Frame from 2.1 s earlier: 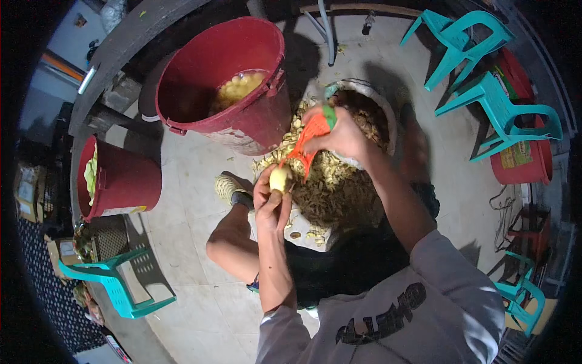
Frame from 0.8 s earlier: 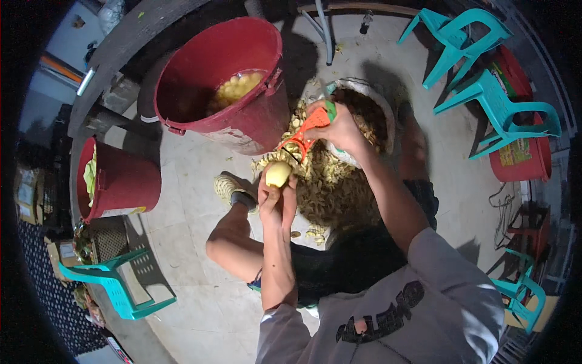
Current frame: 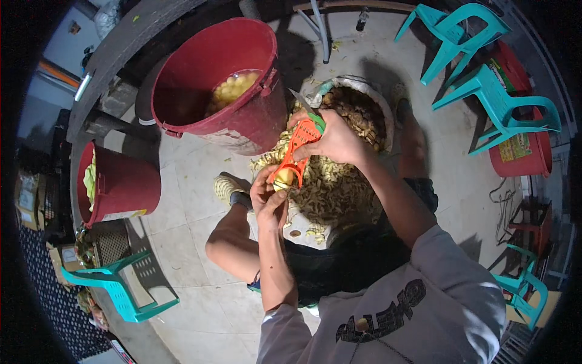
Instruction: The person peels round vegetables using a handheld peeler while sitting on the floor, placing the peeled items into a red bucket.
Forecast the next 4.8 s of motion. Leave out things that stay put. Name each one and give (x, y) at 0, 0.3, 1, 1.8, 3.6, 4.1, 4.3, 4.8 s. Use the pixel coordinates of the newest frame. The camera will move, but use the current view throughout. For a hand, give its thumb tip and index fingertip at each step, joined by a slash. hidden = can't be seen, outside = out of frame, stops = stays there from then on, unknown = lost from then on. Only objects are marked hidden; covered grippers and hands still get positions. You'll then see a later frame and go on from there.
orange peeler: (297, 149) (299, 148) (309, 126) (311, 135) (393, 106) (404, 103) (405, 100) (399, 103)
green-handled knife: (315, 117) (315, 118) (332, 101) (335, 109) (419, 96) (426, 107) (430, 102) (422, 101)
small oval potato: (284, 179) (283, 179) (279, 176) (274, 175) (224, 91) hidden hidden hidden
left hand: (283, 191)/(276, 164) (284, 194)/(276, 167) (274, 192)/(276, 164) (274, 187)/(264, 168) (225, 121)/(238, 111) (329, 151)/(322, 146) (352, 129)/(355, 119) (348, 135)/(350, 125)
right hand: (297, 158)/(296, 130) (297, 158)/(296, 130) (305, 134)/(310, 110) (308, 141)/(311, 117) (398, 105)/(403, 98) (414, 101)/(418, 100) (413, 97)/(417, 97) (408, 99)/(412, 97)

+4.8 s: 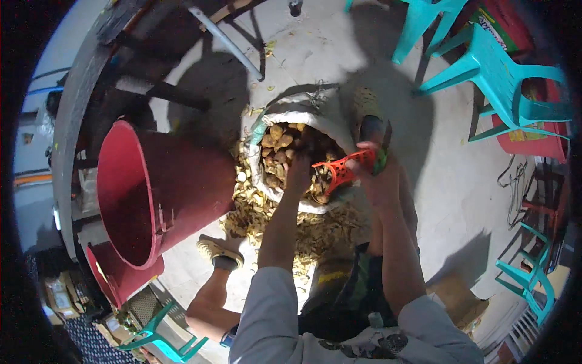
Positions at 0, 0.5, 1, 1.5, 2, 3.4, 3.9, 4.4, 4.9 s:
orange peeler: (344, 169) (292, 226) (257, 278) (257, 271) (257, 263) (243, 286) (255, 276) (234, 275) (231, 263)
green-handled knife: (383, 155) (294, 211) (245, 270) (246, 259) (248, 247) (235, 276) (247, 258) (236, 259) (227, 244)
round potato: hidden (255, 218) (227, 274) (215, 280) (215, 279) (214, 287) (209, 293) (226, 298) (231, 311)
left hand: (314, 168)/(314, 156) (253, 229)/(245, 213) (235, 283)/(219, 276) (221, 291)/(210, 281) (223, 290)/(210, 282) (219, 297)/(206, 280) (207, 307)/(201, 279) (232, 305)/(215, 289) (238, 318)/(220, 301)
right hand: (357, 161)/(368, 146) (295, 222)/(292, 202) (252, 271)/(247, 259) (252, 265)/(246, 253) (255, 260)/(251, 246) (238, 282)/(233, 268) (252, 275)/(250, 258) (233, 283)/(228, 261) (232, 273)/(224, 253)

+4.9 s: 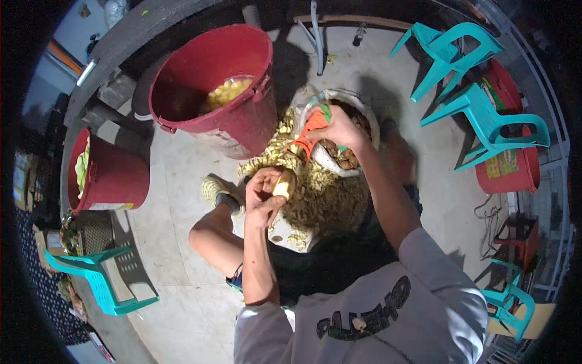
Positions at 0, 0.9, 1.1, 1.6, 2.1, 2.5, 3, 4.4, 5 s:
orange peeler: (309, 133) (315, 123) (306, 144) (312, 136) (315, 130) (306, 147) (312, 137) (318, 136) (333, 150)
green-handled knife: (324, 108) (334, 102) (327, 114) (335, 111) (339, 109) (328, 121) (337, 113) (338, 111) hidden
left hand: (287, 197)/(277, 171) (279, 191)/(276, 167) (283, 187)/(275, 162) (277, 188)/(273, 160) (280, 188)/(273, 159) (279, 188)/(273, 163) (279, 188)/(273, 163) (256, 189)/(260, 188) (259, 209)/(253, 202)
right hand: (306, 142)/(307, 123) (309, 131)/(317, 111) (305, 141)/(310, 120) (305, 143)/(311, 122) (307, 139)/(313, 119) (304, 147)/(309, 124) (307, 144)/(310, 123) (317, 130)/(321, 117) (332, 147)/(335, 136)

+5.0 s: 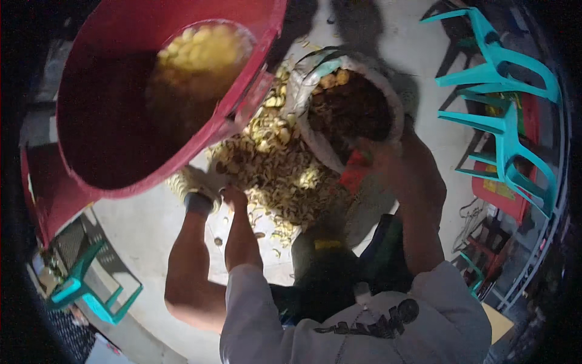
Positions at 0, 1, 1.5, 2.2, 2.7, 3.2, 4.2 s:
orange peeler: (355, 171) (325, 216) (345, 192) (335, 222) (324, 207) (329, 206) (337, 208)
green-handled knife: hidden (359, 184) (380, 169) (372, 186) (358, 173) (360, 176) (374, 176)
round potato: hidden (312, 249) (315, 267) (327, 264) (309, 240) (311, 240) (306, 255)
left hand: (239, 189)/(231, 179) (314, 257)/(305, 236) (318, 279)/(308, 251) (332, 277)/(314, 250) (290, 253)/(298, 229) (305, 253)/(294, 228) (303, 270)/(289, 247)
right hand: (355, 168)/(360, 148) (336, 197)/(332, 186) (348, 182)/(345, 172) (345, 204)/(341, 190) (337, 190)/(335, 178) (339, 190)/(338, 181) (345, 191)/(343, 182)

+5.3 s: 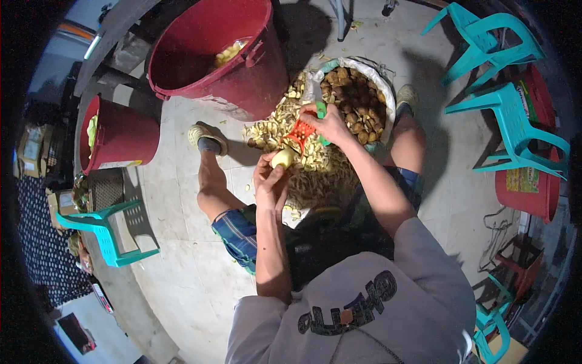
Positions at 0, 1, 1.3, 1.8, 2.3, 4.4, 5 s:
orange peeler: (302, 132) (299, 137) (298, 141) (305, 128) (308, 125) (376, 87) (415, 100)
green-handled knife: (320, 106) (321, 108) (318, 111) (327, 104) (330, 102) (412, 89) (449, 96)
round potato: (283, 159) (282, 160) (283, 163) (282, 146) (285, 150) (178, 52) hidden
left hand: (279, 168)/(274, 155) (276, 167)/(275, 149) (278, 167)/(274, 149) (271, 161)/(273, 146) (272, 149)/(278, 139) (268, 106)/(277, 103) (349, 119)/(348, 110)
right hand: (299, 120)/(301, 117) (301, 116)/(301, 113) (298, 120)/(299, 116) (301, 115)/(304, 113) (310, 111)/(310, 110) (392, 78)/(393, 76) (427, 91)/(429, 86)

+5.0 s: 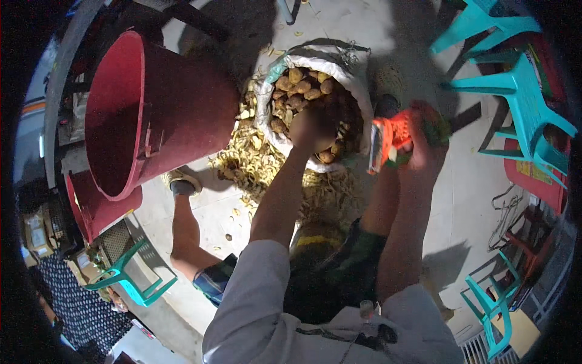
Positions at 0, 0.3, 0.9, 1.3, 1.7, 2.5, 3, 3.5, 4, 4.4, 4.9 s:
orange peeler: (392, 136) (391, 154) (359, 146) (330, 143) (251, 166) (226, 205) (226, 212) (226, 231) (223, 202) (227, 193) (231, 222)
green-handled knife: (449, 126) (447, 133) (419, 121) (379, 124) (268, 134) (241, 182) (242, 186) (247, 216) (239, 183) (242, 167) (242, 194)
oblong potato: hidden hidden hidden (302, 127) (229, 193) (221, 197) (220, 212) (224, 216) (236, 229) (236, 230) (236, 222)
left hand: (317, 129)/(315, 117) (329, 118)/(324, 104) (325, 114)/(323, 108) (306, 131)/(309, 121) (212, 187)/(224, 178) (206, 193)/(217, 182) (209, 204)/(218, 200) (214, 210)/(220, 204) (222, 218)/(235, 215) (221, 220)/(230, 218) (222, 214)/(228, 210)
right hand: (412, 120)/(417, 105) (404, 125)/(409, 113) (378, 116)/(382, 109) (342, 119)/(345, 109) (244, 153)/(247, 143) (221, 192)/(222, 177) (223, 193)/(220, 185) (225, 210)/(217, 206) (225, 196)/(218, 189) (222, 185)/(220, 178) (226, 206)/(218, 197)

